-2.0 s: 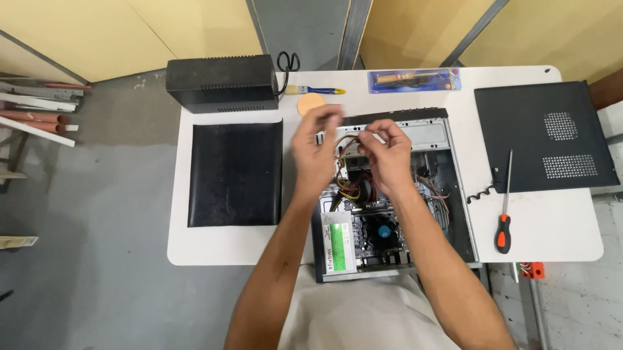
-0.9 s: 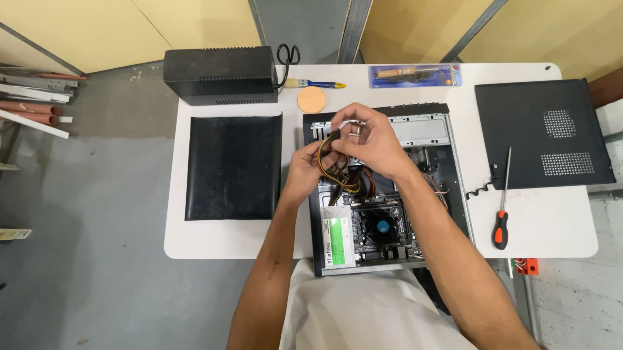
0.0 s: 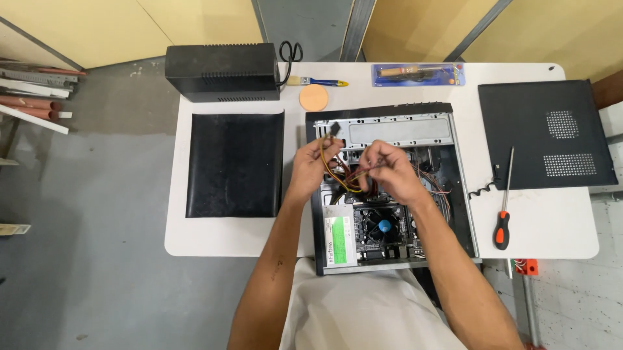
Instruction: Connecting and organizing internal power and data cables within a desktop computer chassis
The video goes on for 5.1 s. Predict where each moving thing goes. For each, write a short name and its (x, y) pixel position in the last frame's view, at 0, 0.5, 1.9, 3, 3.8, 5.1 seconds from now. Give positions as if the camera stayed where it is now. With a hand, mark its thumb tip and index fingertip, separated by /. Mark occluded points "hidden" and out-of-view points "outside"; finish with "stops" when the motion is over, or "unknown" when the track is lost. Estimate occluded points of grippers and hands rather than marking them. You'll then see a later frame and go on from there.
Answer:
multicolored power cable with black connectors: (325, 153) (325, 155) (308, 147) (307, 136) (352, 142) (346, 112)
multicolored power cable with black connectors: (364, 172) (354, 180) (384, 147) (407, 151) (387, 166) (385, 155)
left hand: (339, 145)/(339, 144) (330, 146)/(335, 147) (362, 158)/(371, 156) (339, 154)/(327, 142) (383, 182)/(386, 178) (364, 134)/(346, 131)
right hand: (369, 174)/(376, 167) (368, 177)/(360, 178) (395, 135)/(390, 124) (423, 138)/(416, 138) (342, 124)/(356, 129) (397, 140)/(388, 151)

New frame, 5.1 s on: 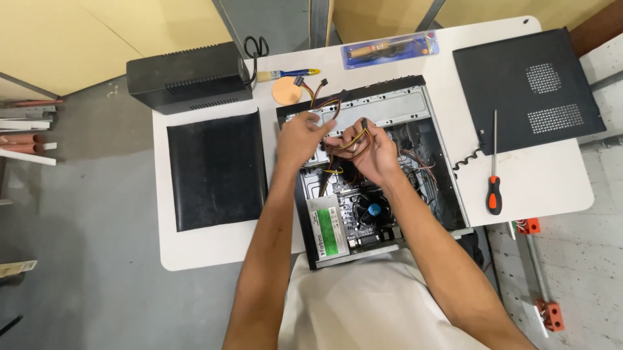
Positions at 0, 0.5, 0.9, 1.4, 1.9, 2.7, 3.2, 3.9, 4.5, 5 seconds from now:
multicolored power cable with black connectors: (317, 100) (284, 113) (276, 138) (285, 146) stops
multicolored power cable with black connectors: (358, 139) (386, 158) (395, 164) (384, 170) (377, 164) (404, 216) (419, 199) (426, 171) (419, 196) (416, 196)
left hand: (334, 120)/(318, 120) (304, 146)/(293, 132) (304, 141)/(293, 130) (399, 176)/(400, 156) (343, 151)/(344, 143) (411, 217)/(416, 197) (439, 184)/(435, 184) (428, 169)/(427, 159) (410, 174)/(407, 169) (406, 178)/(406, 180)
right hand: (368, 121)/(361, 134) (400, 138)/(387, 141) (413, 165)/(412, 150) (398, 170)/(396, 151) (406, 180)/(405, 174) (411, 188)/(417, 186) (413, 185)/(412, 184) (430, 175)/(429, 169) (418, 185)/(420, 179) (420, 174)/(424, 169)

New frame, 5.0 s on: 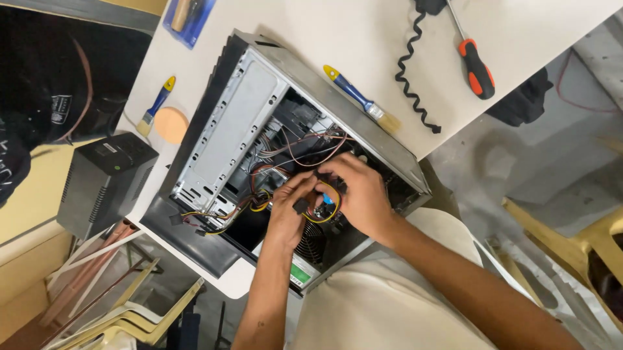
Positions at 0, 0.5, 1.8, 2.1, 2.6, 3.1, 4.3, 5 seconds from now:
open desktop computer case: (290, 167) (290, 167) (297, 156) (296, 155) (295, 155) (296, 153) stops
multicolored power cable with black connectors: (331, 202) (346, 181) (330, 160) (329, 156) (330, 158) (329, 159) stops
left hand: (315, 177)/(321, 171) (310, 166)/(322, 164) (260, 70)/(220, 46) (264, 69)/(219, 45) stops
right hand: (314, 183)/(317, 171) (336, 162)/(340, 155) (319, 140)/(336, 127) (320, 135)/(331, 128) (316, 136)/(335, 126) (317, 136)/(335, 125) (328, 148)/(343, 140) (326, 149)/(340, 140)

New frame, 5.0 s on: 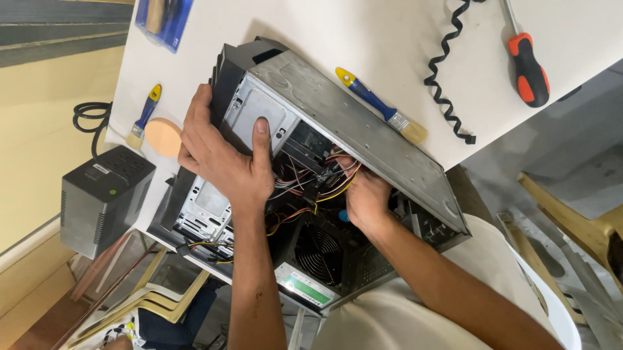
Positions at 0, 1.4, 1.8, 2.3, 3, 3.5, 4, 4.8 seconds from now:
open desktop computer case: (310, 180) (312, 181) (309, 180) (307, 180) (294, 222) (269, 243) (290, 253) (297, 254)
multicolored power cable with black connectors: (343, 184) (342, 184) (345, 191) (344, 190) (343, 179) (361, 164) (354, 168) (359, 161)
left hand: (265, 117)/(206, 91) (266, 113)/(208, 87) (266, 112)/(207, 86) (265, 112)/(206, 85) (248, 135)/(185, 100) (223, 196)/(176, 153) (242, 192)/(193, 160) (220, 236)/(175, 216)
right hand: (339, 167)/(355, 156) (342, 153)/(351, 157) (341, 150)/(349, 151) (340, 151)/(347, 150) (352, 144)/(357, 142) (356, 142)/(358, 147) (344, 178)/(346, 149) (344, 164)/(347, 147)

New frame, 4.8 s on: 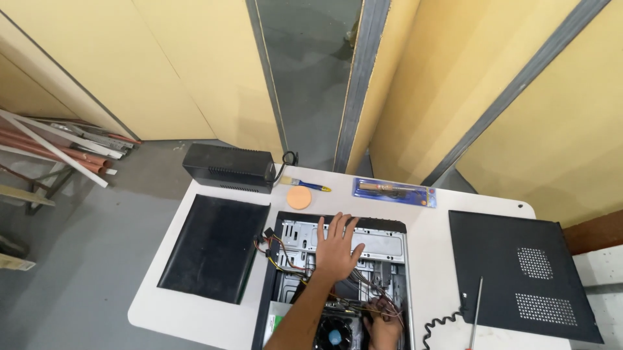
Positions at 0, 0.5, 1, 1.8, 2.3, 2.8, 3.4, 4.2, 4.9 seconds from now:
multicolored power cable with black connectors: (378, 311) (379, 307) (375, 321) (373, 316) (359, 287) (362, 271) (360, 278) (353, 275) (360, 273)
left hand: (364, 242)/(357, 219) (360, 243)/(353, 218) (350, 258)/(356, 245) (364, 312)/(367, 310) (365, 306)/(360, 294) (351, 260)/(351, 262) (347, 286)/(349, 279) (341, 283)/(342, 279) (353, 280)/(352, 274)
right hand: (371, 303)/(379, 299) (378, 301)/(380, 298) (364, 319)/(381, 310) (378, 325)/(388, 307) (367, 288)/(361, 274) (370, 270)/(372, 267) (373, 265)/(375, 267) (362, 282)/(360, 273) (375, 276)/(371, 274)

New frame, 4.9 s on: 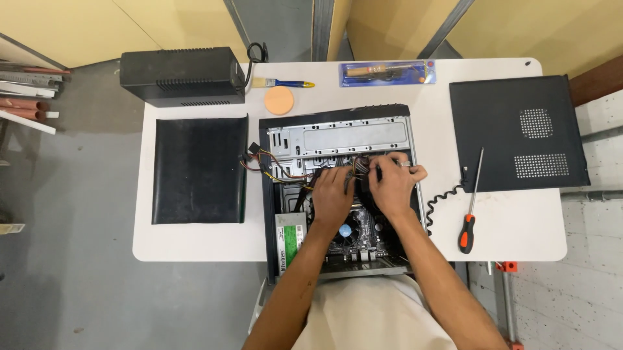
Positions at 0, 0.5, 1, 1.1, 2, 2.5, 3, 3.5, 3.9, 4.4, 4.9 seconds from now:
multicolored power cable with black connectors: (360, 169) (372, 171) (363, 180) (366, 181) (359, 171) (360, 177) stops
yellow and black power cable: (274, 179) (274, 179) (274, 179) (274, 179) (274, 179) (274, 179) (274, 179) (270, 179) (315, 196) (310, 192) (312, 199)
left hand: (355, 178)/(353, 172) (381, 175)/(371, 164) (355, 171)/(353, 170) (356, 173)/(355, 170) (361, 172)/(343, 166) (352, 181)/(348, 170) (269, 157)/(246, 157) (256, 164)/(246, 157) (258, 179)/(244, 168) (271, 166)/(276, 164) (279, 184)/(286, 183)
right hand: (377, 169)/(373, 168) (424, 197)/(421, 198) (427, 201)/(423, 203) (424, 202)/(420, 203) (371, 162)/(364, 161) (432, 180)/(430, 173) (408, 226)/(399, 221) (338, 222)/(335, 212) (330, 209)/(329, 197) (310, 189)/(313, 182) (325, 200)/(328, 189)

